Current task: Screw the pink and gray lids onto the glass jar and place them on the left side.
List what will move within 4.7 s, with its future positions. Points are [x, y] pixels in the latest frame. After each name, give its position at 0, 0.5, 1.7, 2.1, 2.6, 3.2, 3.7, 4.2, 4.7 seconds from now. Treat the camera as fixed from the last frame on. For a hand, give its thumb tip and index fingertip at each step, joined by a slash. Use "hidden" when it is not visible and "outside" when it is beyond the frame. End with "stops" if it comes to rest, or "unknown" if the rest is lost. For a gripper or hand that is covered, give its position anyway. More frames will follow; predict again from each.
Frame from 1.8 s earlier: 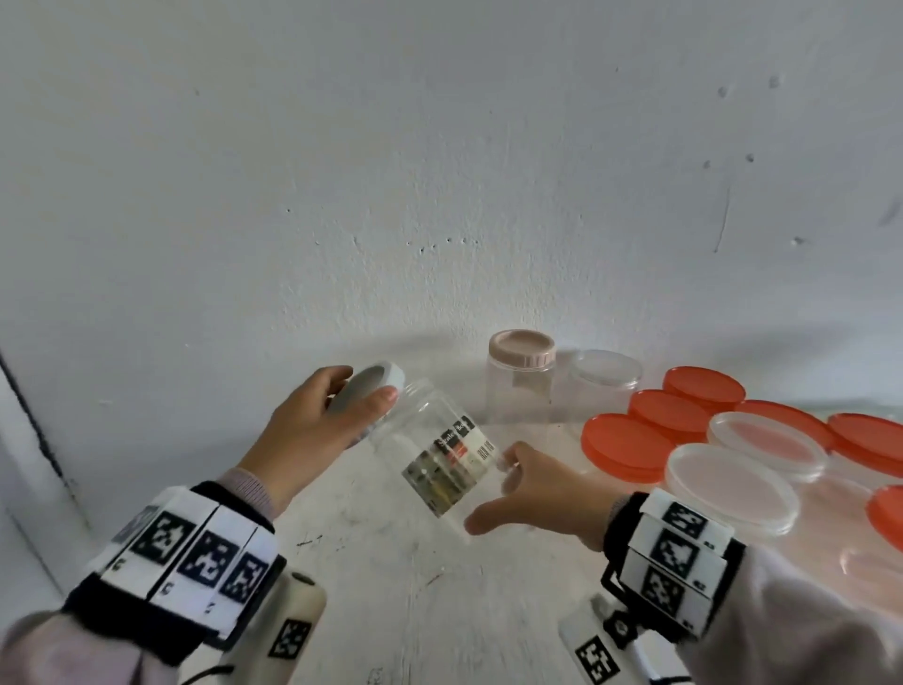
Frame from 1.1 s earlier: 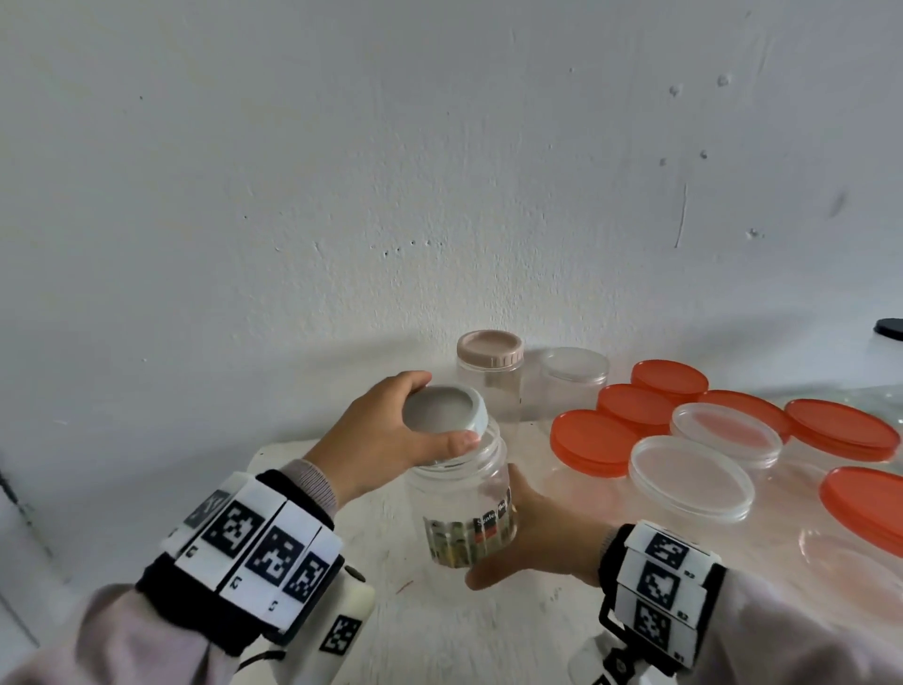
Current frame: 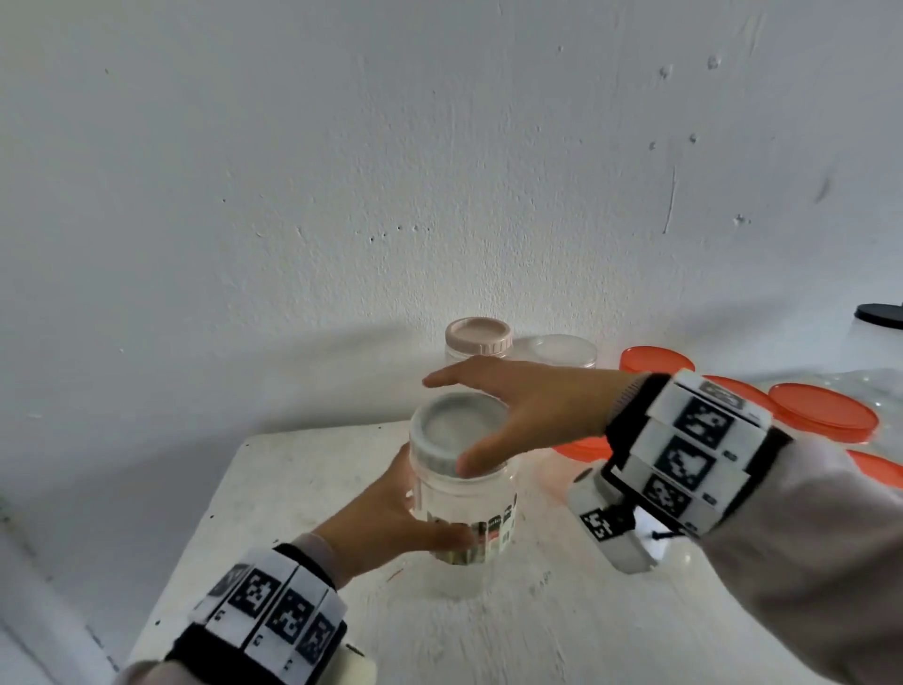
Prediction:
gray lid: [460, 428] [460, 431] [461, 438] [459, 436] [470, 445] [380, 383] [309, 338] [332, 340] [336, 339]
clear jar with printed label: [464, 511] [466, 509] [467, 513] [467, 511] [471, 520] [389, 440] [320, 383] [341, 392] [344, 389]
clear jar with pink lid: [478, 346] [478, 346] [478, 346] [478, 346] [463, 363] [465, 359] [392, 351] [394, 365] [400, 367]
left hand: [480, 536]/[464, 432] [476, 533]/[464, 433] [482, 534]/[461, 431] [483, 532]/[461, 435] [463, 527]/[452, 424] [386, 439]/[370, 384] [344, 366]/[279, 347] [358, 388]/[301, 349] [363, 386]/[302, 354]
right hand: [448, 464]/[418, 373] [467, 482]/[399, 413] [442, 482]/[405, 416] [439, 491]/[409, 411] [439, 347]/[444, 321] [438, 348]/[479, 317] [377, 355]/[387, 311] [385, 355]/[403, 305] [397, 353]/[412, 314]

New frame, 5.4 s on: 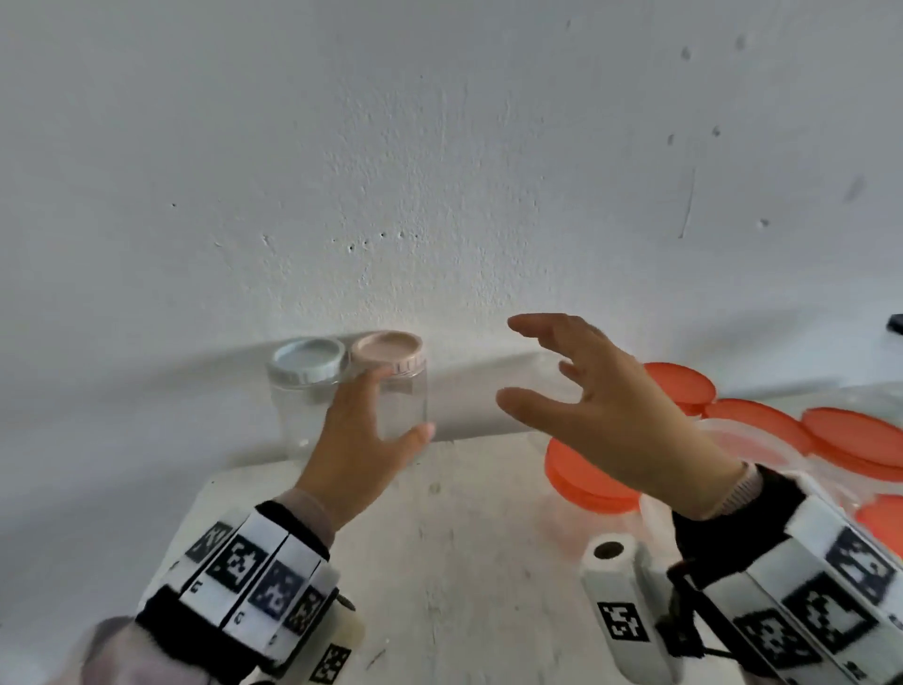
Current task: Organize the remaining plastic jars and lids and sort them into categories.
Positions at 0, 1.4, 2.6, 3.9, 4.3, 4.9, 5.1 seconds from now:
wide clear jar with clear lid: hidden [503, 486] [482, 389] [476, 404] [478, 403] stops
clear jar with clear lid: [748, 449] [766, 466] [539, 310] [512, 322] stops
small clear jar with clear lid: [569, 383] [569, 383] [569, 383] [541, 393] [543, 392] stops
left hand: [435, 426]/[402, 366] [547, 516]/[475, 406] [534, 394]/[455, 347] [494, 392]/[437, 379] [495, 390]/[439, 376] [624, 441]/[546, 382] [661, 501]/[570, 413]
right hand: [506, 395]/[502, 319] [777, 518]/[694, 393] [521, 310]/[538, 255] [547, 394]/[560, 379] [551, 387]/[565, 362] [817, 434]/[798, 392] [869, 507]/[834, 440]

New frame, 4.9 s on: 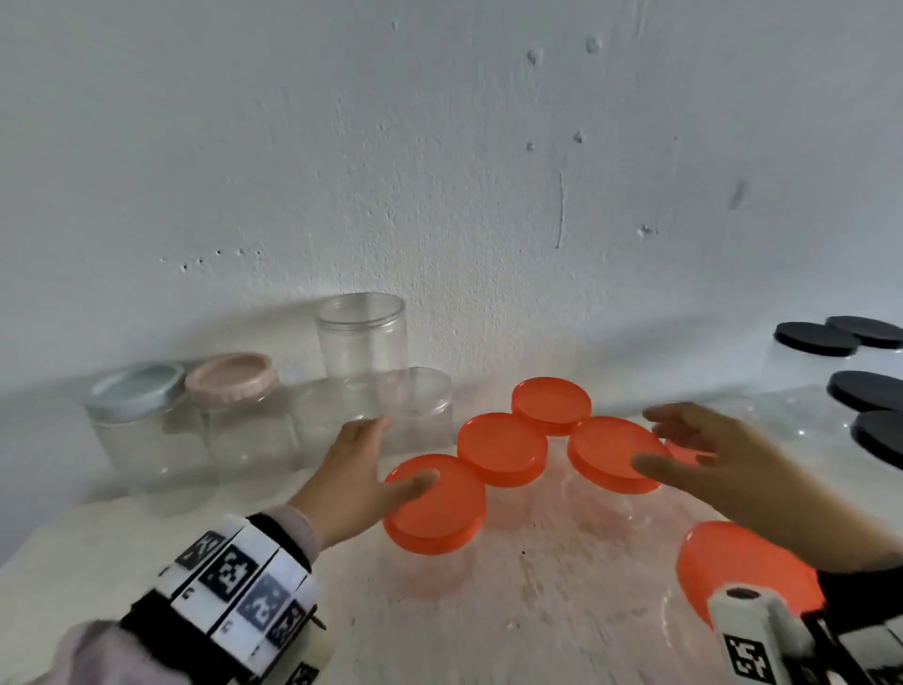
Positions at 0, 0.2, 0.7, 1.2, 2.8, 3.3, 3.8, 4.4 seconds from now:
clear jar with orange lid: [435, 525] [444, 522] [479, 474] [516, 411] [499, 359] stops
clear jar with orange lid: [501, 470] [501, 470] [501, 470] [501, 470] [498, 425] stops
clear jar with orange lid: [734, 586] [734, 586] [770, 618] [757, 595] [739, 572] [784, 515] [843, 439] [638, 415]
left hand: [444, 476]/[393, 408] [479, 541]/[422, 440] [534, 488]/[448, 386] [554, 402]/[470, 335] [519, 418]/[458, 407] [517, 437]/[458, 413] [663, 504]/[571, 406] [677, 488]/[579, 401]
right hand: [625, 469]/[629, 419] [675, 548]/[665, 469] [756, 649]/[697, 502] [753, 629]/[688, 496] [710, 567]/[680, 490] unknown

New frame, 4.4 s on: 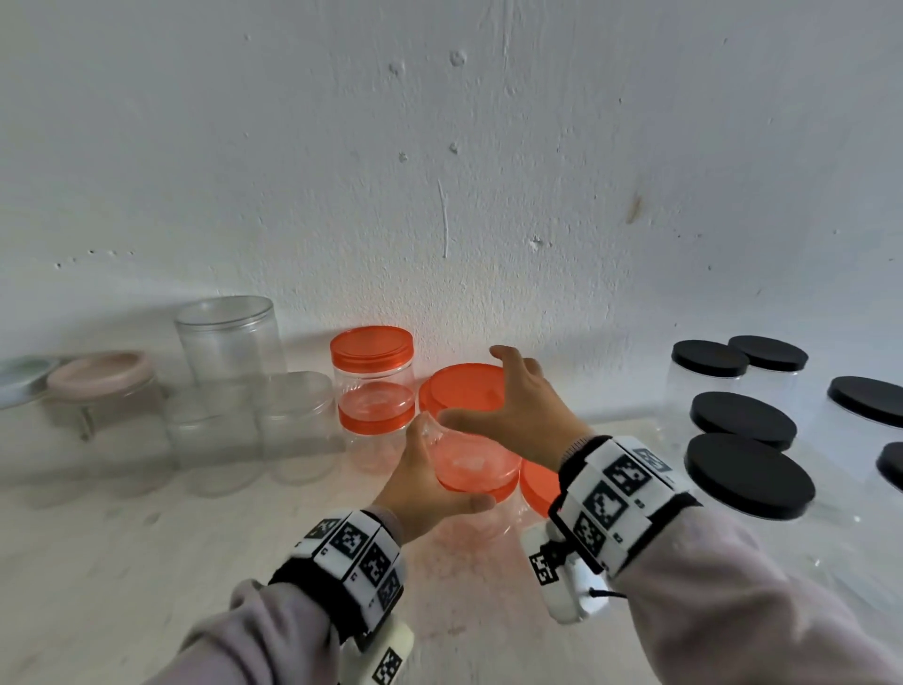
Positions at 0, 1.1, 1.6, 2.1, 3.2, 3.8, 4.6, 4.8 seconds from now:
clear jar with orange lid: [476, 501] [403, 498] [401, 495] [396, 492] [482, 484] [580, 422] [566, 404] [621, 391]
clear jar with orange lid: [538, 497] [472, 361] [452, 354] [447, 356] [454, 361] stops
clear jar with orange lid: [470, 427] [396, 428] [395, 427] [394, 426] [461, 421] [551, 373] [531, 357] [535, 355]
left hand: [500, 503]/[439, 411] [426, 503]/[379, 422] [422, 502]/[380, 422] [421, 502]/[386, 427] [498, 489]/[450, 416] [584, 420]/[511, 390] [539, 405]/[493, 385] [623, 415]/[585, 403]
right hand: [437, 416]/[491, 343] [447, 363]/[506, 314] [434, 358]/[477, 316] [438, 370]/[474, 318] [701, 498]/[726, 423] [732, 515]/[730, 422] [749, 528]/[770, 432] [826, 493]/[782, 414]

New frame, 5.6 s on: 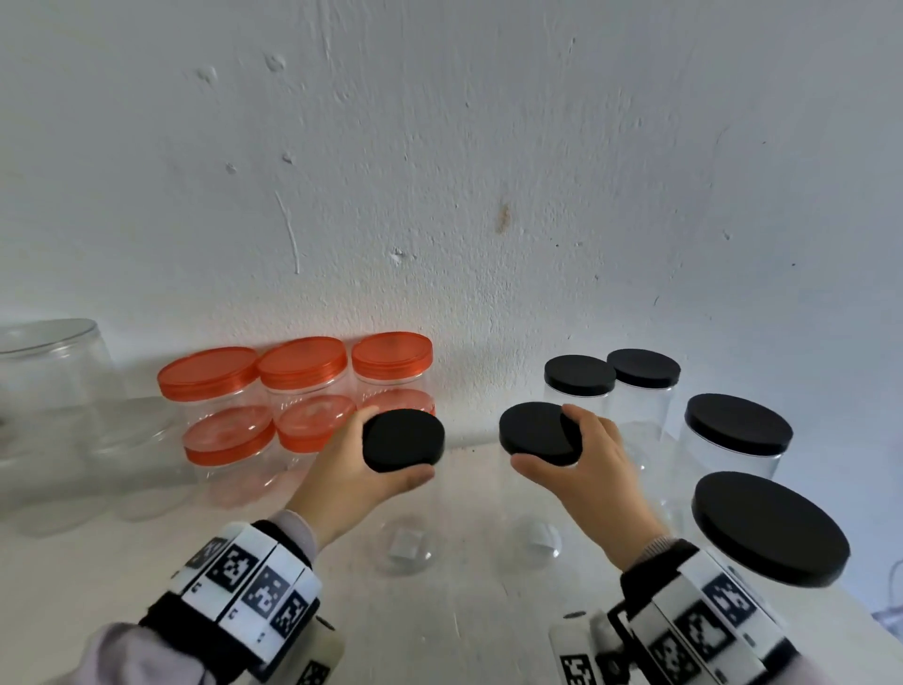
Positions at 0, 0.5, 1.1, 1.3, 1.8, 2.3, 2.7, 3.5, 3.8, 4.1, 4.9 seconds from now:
tall jar with black lid: [577, 395] [577, 395] [577, 395] [577, 395] [577, 395] [577, 395] [577, 395] [564, 413] [541, 397] [519, 384] [507, 366]
tall jar with black lid: [538, 480] [470, 396] [459, 397] [460, 367] stops
tall jar with black lid: [405, 490] [374, 465] stops
tall jar with black lid: [752, 565] [752, 565] [752, 565] [752, 565] [740, 579] [601, 515] [477, 438] stops
left hand: [435, 468]/[389, 398] [402, 440]/[352, 394] [400, 441]/[351, 393] [401, 443]/[353, 401] [396, 441]/[347, 397] [399, 443]/[349, 402] [399, 441]/[349, 396] stops
right hand: [513, 453]/[555, 401] [449, 378]/[490, 349] [447, 373]/[487, 337] [469, 389]/[497, 340] [715, 530]/[748, 459] [565, 489]/[599, 410] [450, 408]/[489, 362] [551, 388]/[579, 366] [528, 383]/[557, 357] [506, 373]/[533, 341] [516, 352]/[541, 319]

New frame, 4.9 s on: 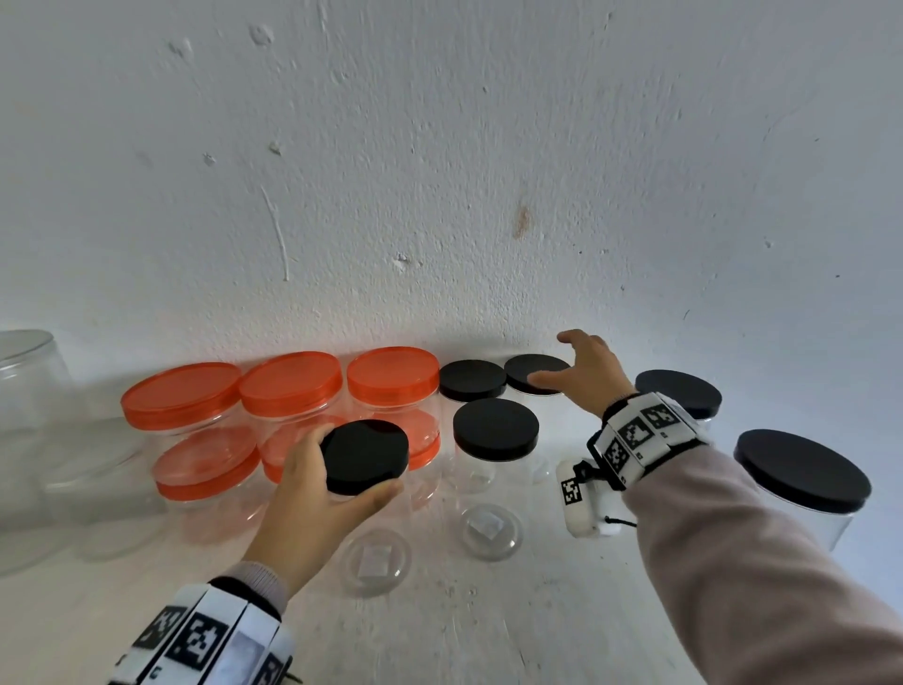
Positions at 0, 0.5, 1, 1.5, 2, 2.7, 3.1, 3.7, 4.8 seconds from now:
tall jar with black lid: [536, 405] [555, 393] stops
tall jar with black lid: [681, 401] [665, 421] [620, 407] [593, 401] [612, 385] stops
tall jar with black lid: [371, 507] [372, 508] [372, 505] [371, 504] [372, 506] [459, 493] [492, 468] stops
tall jar with black lid: [793, 499] [793, 499] [793, 499] [793, 499] [793, 499] [793, 499] [793, 499] [793, 499] [694, 459]
tall jar with black lid: [494, 479] [494, 479] [494, 479] [494, 479] [494, 479] [554, 461] [563, 458] [565, 458] [573, 463]
left hand: [400, 489]/[350, 422] [398, 483]/[342, 421] [400, 486]/[344, 419] [397, 489]/[340, 418] [398, 489]/[347, 419] [500, 473]/[448, 403] [528, 441]/[464, 384] stops
right hand: [533, 372]/[562, 334] [626, 397]/[686, 369] [597, 377]/[661, 354] [578, 381]/[620, 350] [568, 363]/[606, 312] [535, 434]/[578, 382] [549, 433]/[582, 385] [553, 432]/[575, 393] [665, 434]/[711, 379]

